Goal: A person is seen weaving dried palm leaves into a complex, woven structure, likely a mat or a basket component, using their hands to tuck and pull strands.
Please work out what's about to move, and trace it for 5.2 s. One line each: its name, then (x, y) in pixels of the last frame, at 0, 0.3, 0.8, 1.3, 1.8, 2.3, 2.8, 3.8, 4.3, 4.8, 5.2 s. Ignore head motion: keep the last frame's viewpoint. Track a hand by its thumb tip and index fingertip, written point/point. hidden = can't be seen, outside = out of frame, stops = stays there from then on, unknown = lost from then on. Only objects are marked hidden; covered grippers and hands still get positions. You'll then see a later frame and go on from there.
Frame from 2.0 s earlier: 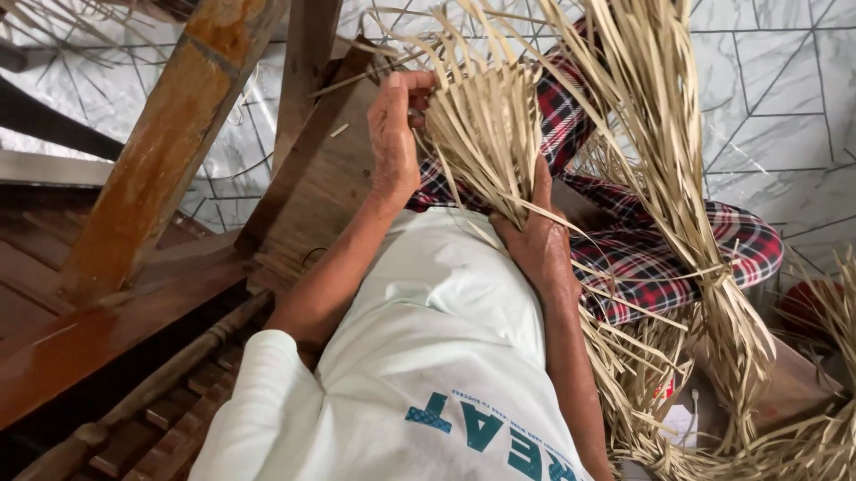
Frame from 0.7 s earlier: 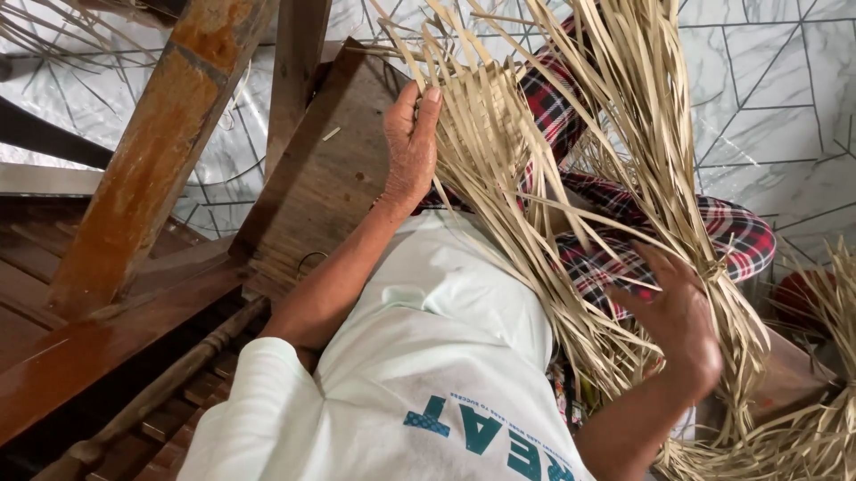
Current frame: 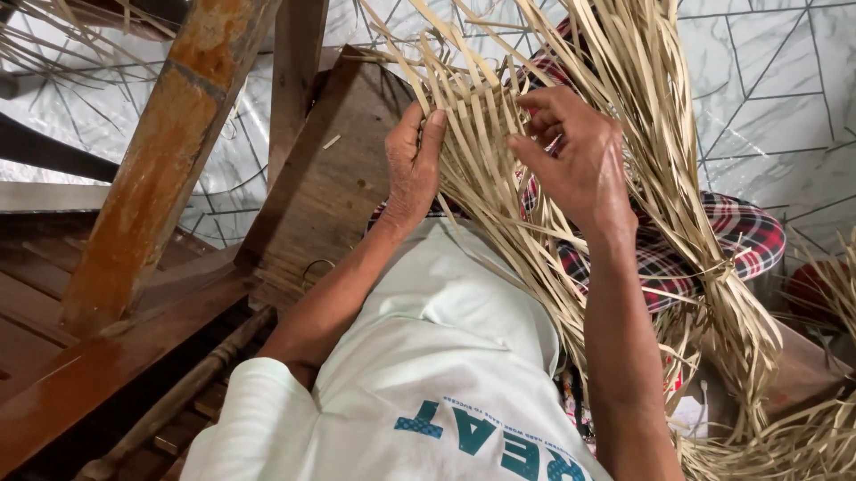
left hand: (439, 114)/(452, 120) (438, 120)/(443, 133) (434, 125)/(444, 123) (428, 133)/(436, 112) (432, 126)/(441, 143) (439, 125)/(452, 129) (411, 120)/(441, 111) (436, 131)/(433, 130) (437, 134)/(433, 134) stops
right hand: (521, 132)/(523, 105) (537, 119)/(533, 106) (533, 146)/(522, 132) (472, 185)/(458, 182) (529, 132)/(515, 119) (517, 104)/(515, 95) (536, 92)/(535, 87) (537, 101)/(537, 81) (532, 103)/(536, 85) (535, 92)/(537, 84) (539, 95)/(537, 85)

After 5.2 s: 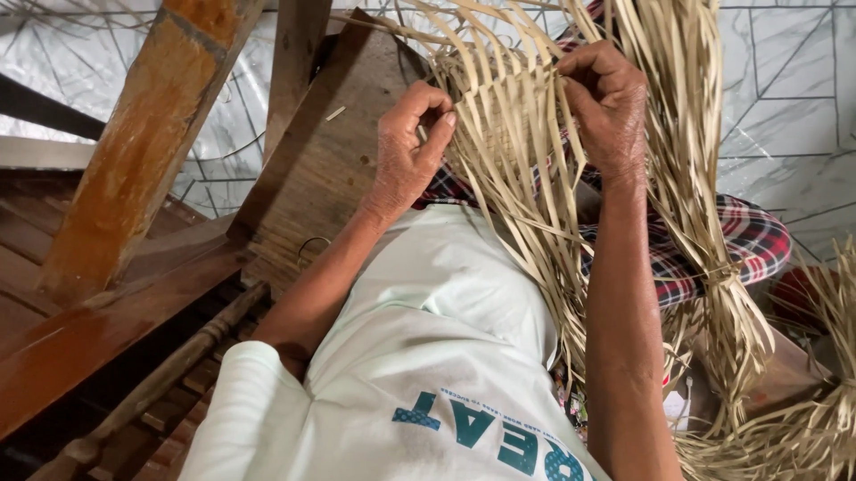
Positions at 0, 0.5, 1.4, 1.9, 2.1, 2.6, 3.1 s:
right hand: (561, 83)/(561, 71) (557, 88)/(559, 75) (558, 89)/(558, 76) (553, 92)/(559, 83) (562, 91)/(561, 82) (562, 87)/(559, 77) (554, 96)/(563, 92)

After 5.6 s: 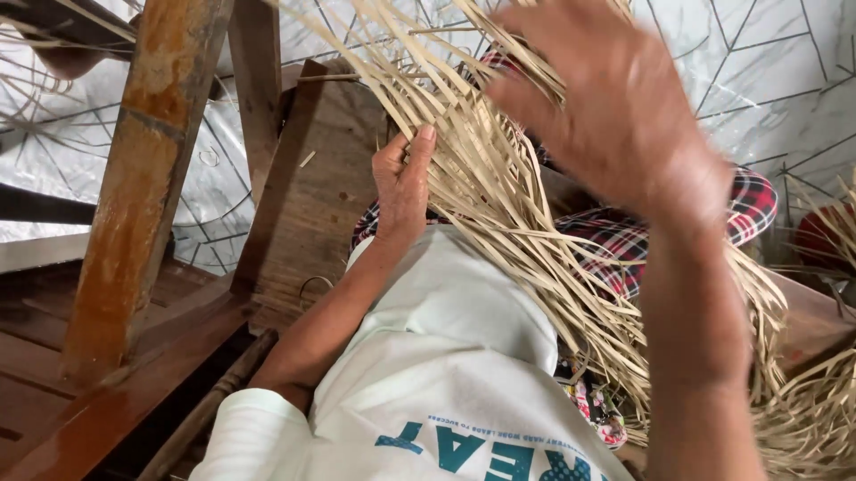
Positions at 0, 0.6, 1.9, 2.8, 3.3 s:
tied bundle of dried palm strips: (742, 274) (742, 274) (671, 124) (662, 107) (661, 106)
left hand: (427, 134)/(443, 154) (409, 131)/(411, 185) (399, 33)/(421, 24) outside outside

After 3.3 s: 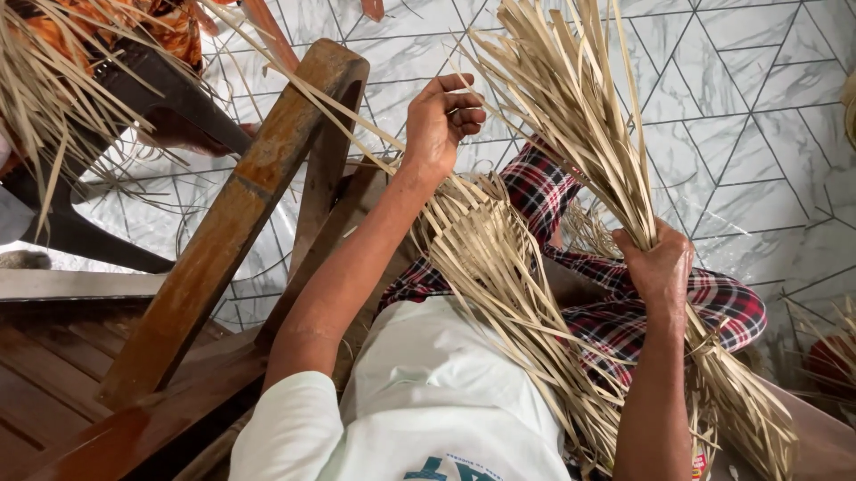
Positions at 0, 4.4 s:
tied bundle of dried palm strips: (639, 224) (661, 286)
right hand: (615, 237)/(634, 227) (547, 218)/(500, 191)

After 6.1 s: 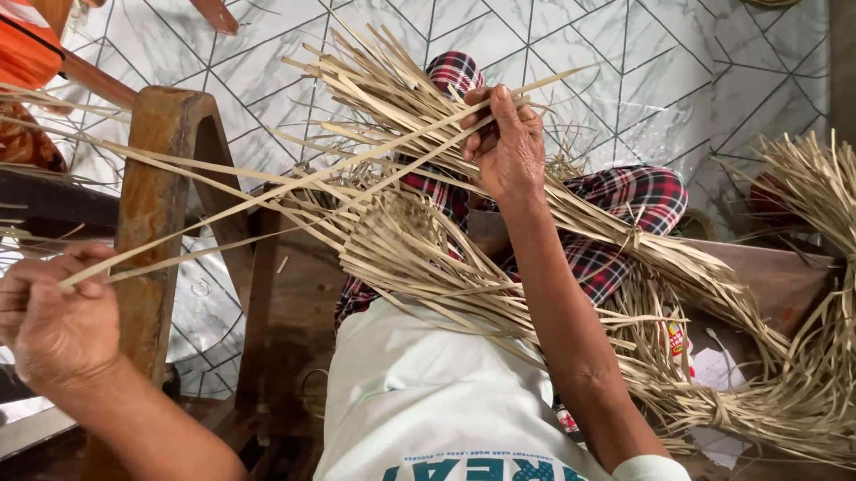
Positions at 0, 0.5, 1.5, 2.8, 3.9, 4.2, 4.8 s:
long dried palm strip: (314, 178) (312, 132) (445, 156) (338, 165) (319, 169) (245, 184) (308, 248)
left hand: (49, 284)/(53, 285) (42, 258)/(49, 253) (409, 180)/(395, 158) (54, 280)/(54, 280) (42, 288)/(36, 274) outside (307, 257)/(289, 262)
right hand: (506, 89)/(480, 97) (512, 93)/(485, 99) (529, 90)/(497, 96) (555, 71)/(525, 79) (558, 79)/(527, 85) (521, 92)/(498, 103) (315, 254)/(310, 236)

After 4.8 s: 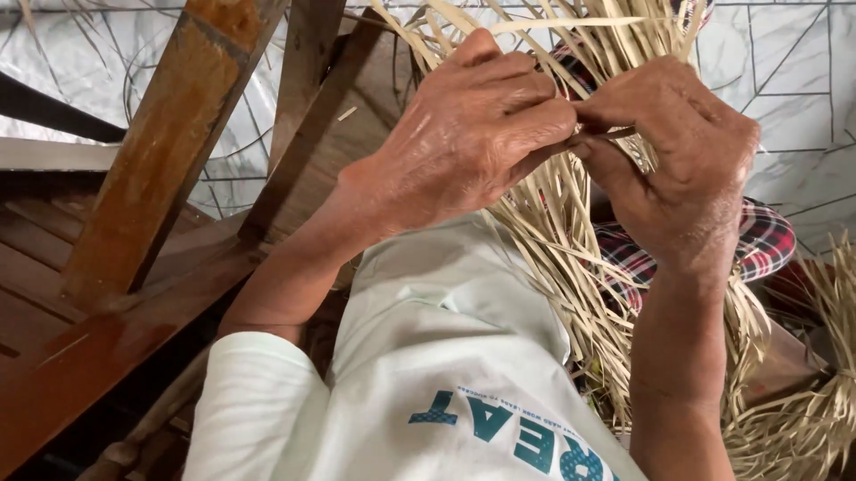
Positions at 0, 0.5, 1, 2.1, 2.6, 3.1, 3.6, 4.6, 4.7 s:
long dried palm strip: (575, 123) (469, 90) (422, 141) (495, 114) (500, 114) (495, 123) (499, 115) stops
left hand: (574, 133)/(561, 128) (373, 95)/(350, 119) (422, 75)/(405, 78) (495, 123)/(489, 129) (495, 129)/(487, 134) (489, 136)/(481, 141) (492, 117)/(493, 131) (501, 136)/(493, 139) (495, 128)/(495, 124)
right hand: (560, 134)/(576, 109) (595, 61)/(603, 74) (537, 94)/(547, 99) (544, 87)/(556, 87) (540, 95)/(560, 90) (699, 39)/(740, 43) (751, 58)/(770, 48) (483, 80)/(505, 101) (497, 104)/(520, 123)

